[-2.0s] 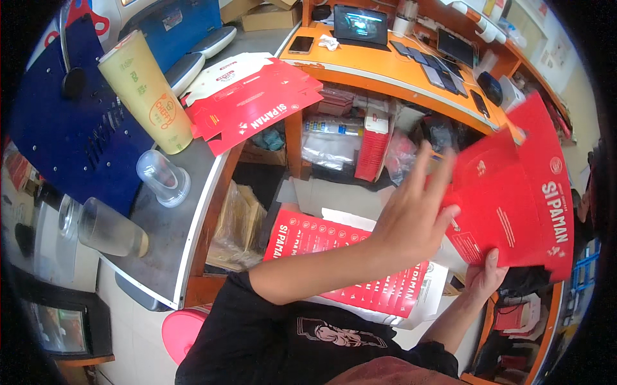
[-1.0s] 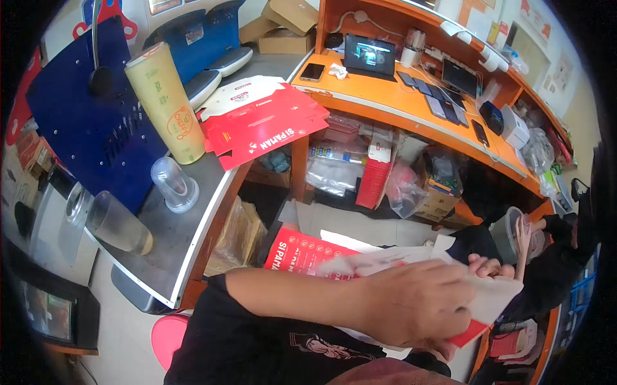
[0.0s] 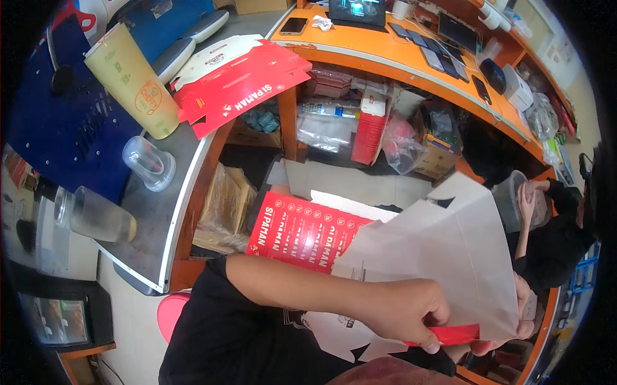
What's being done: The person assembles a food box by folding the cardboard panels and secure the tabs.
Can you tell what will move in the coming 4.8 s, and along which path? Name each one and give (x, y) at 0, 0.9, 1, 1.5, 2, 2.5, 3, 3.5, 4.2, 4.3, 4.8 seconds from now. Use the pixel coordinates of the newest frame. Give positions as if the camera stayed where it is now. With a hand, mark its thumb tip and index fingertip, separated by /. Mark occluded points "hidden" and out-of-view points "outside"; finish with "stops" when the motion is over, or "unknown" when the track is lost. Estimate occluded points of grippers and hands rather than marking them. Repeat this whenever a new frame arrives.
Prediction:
red and white cardboard food box: (434, 265) (433, 234) (431, 230) (465, 262) (447, 195) (428, 158) (436, 184) (424, 206) (433, 265) (419, 273) (425, 214)
left hand: (432, 347)/(421, 339) (439, 298)/(452, 284) (445, 297)/(454, 285) (469, 320)/(481, 304) (461, 220)/(474, 192) (442, 182)/(448, 174) (421, 223)/(423, 207) (433, 238)/(440, 218) (405, 301)/(431, 280) (402, 313)/(427, 301) (405, 279)/(417, 256)
right hand: (499, 324)/(500, 276) (459, 295)/(467, 278) (459, 297)/(465, 279) (478, 267)/(507, 232) (440, 241)/(491, 212) (407, 242)/(426, 230) (415, 259)/(420, 270) (414, 287)/(420, 294) (403, 305)/(464, 245) (402, 307)/(454, 237) (451, 209)/(423, 198)

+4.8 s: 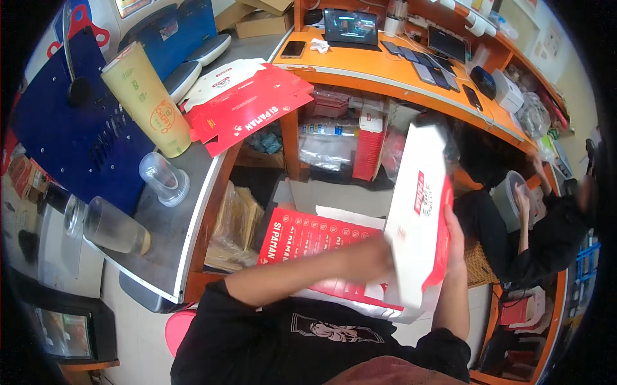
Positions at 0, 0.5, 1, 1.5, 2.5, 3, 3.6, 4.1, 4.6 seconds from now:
red and white cardboard food box: (422, 217) (406, 232) (420, 221) (411, 233) (395, 248) (381, 267) (367, 210) (369, 210) (396, 249)
left hand: (409, 276)/(418, 255) (389, 299)/(403, 280) (399, 268)/(384, 262) (381, 267)/(371, 266) (383, 283)/(387, 285) (381, 301)/(365, 302) (360, 193)/(365, 180) (372, 202)/(375, 200) (393, 258)/(396, 251)
right hand: (446, 210)/(420, 203) (431, 269)/(448, 230) (440, 265)/(457, 250) (431, 250)/(445, 237) (406, 275)/(408, 247) (402, 286)/(387, 268) (380, 270)/(395, 249) (387, 256)/(398, 258) (386, 285)/(401, 241)

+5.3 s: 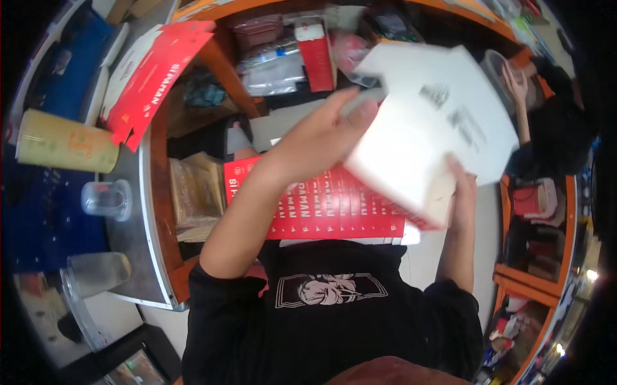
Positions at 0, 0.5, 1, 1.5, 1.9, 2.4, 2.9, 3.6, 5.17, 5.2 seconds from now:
red and white cardboard food box: (415, 149) (437, 155) (441, 190) (423, 182) (403, 189) (399, 198) (393, 201) (382, 208) stops
left hand: (371, 118)/(362, 102) (429, 121)/(418, 96) (456, 144)/(462, 124) (397, 154)/(396, 149) (394, 153)/(394, 148) (386, 163)/(391, 155) (378, 168)/(388, 155) (385, 184)/(395, 167) (407, 166)/(403, 161) (407, 168)/(401, 160)
right hand: (447, 162)/(442, 152) (446, 184)/(428, 170) (443, 250)/(459, 211) (424, 200)/(413, 194) (401, 210)/(400, 193) (407, 166)/(403, 156) (404, 169)/(399, 156) (400, 169)/(397, 162) (407, 205)/(394, 194) (415, 195)/(406, 182)

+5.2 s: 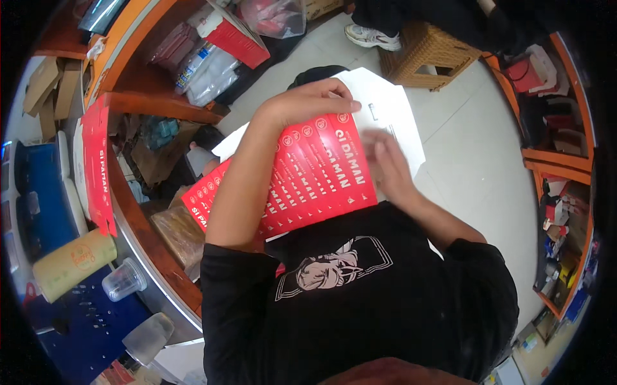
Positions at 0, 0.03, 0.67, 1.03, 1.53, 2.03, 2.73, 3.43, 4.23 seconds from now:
red and white cardboard food box: (359, 162) (358, 160) (358, 158) (370, 140) (365, 140) (348, 162) stops
red and white cardboard food box: (94, 162) (94, 162) (94, 162) (94, 162) (87, 166) hidden outside (248, 6) (279, 88)
stack of nested red food boxes: (287, 183) (286, 182) (278, 184) (285, 183) (282, 182) (256, 209) stops
left hand: (351, 106)/(350, 99) (352, 108)/(349, 98) (351, 124)/(331, 73) (120, 119)/(91, 127) (93, 160)/(96, 165) unknown
right hand: (377, 147)/(360, 139) (381, 132)/(367, 120) (336, 115)/(331, 78) (349, 108)/(345, 88) (350, 104)/(341, 89) (335, 62)/(328, 37) outside (347, 47)/outside outside

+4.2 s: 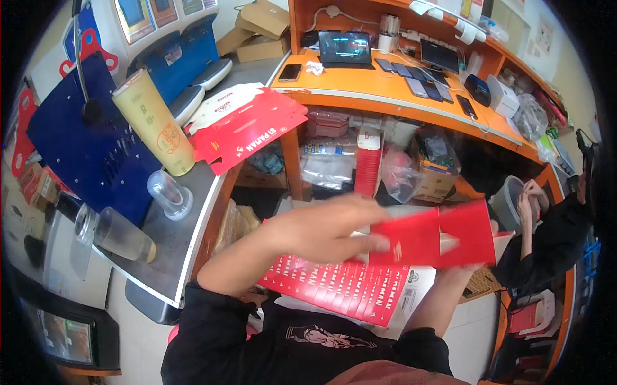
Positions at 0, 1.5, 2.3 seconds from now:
red and white cardboard food box: (429, 236) (364, 210) (395, 290)
left hand: (385, 245)/(394, 205) (381, 281)/(396, 271) (426, 297)/(438, 268)
right hand: (504, 235)/(487, 235) (445, 272)/(437, 255) (419, 283)/(425, 223)

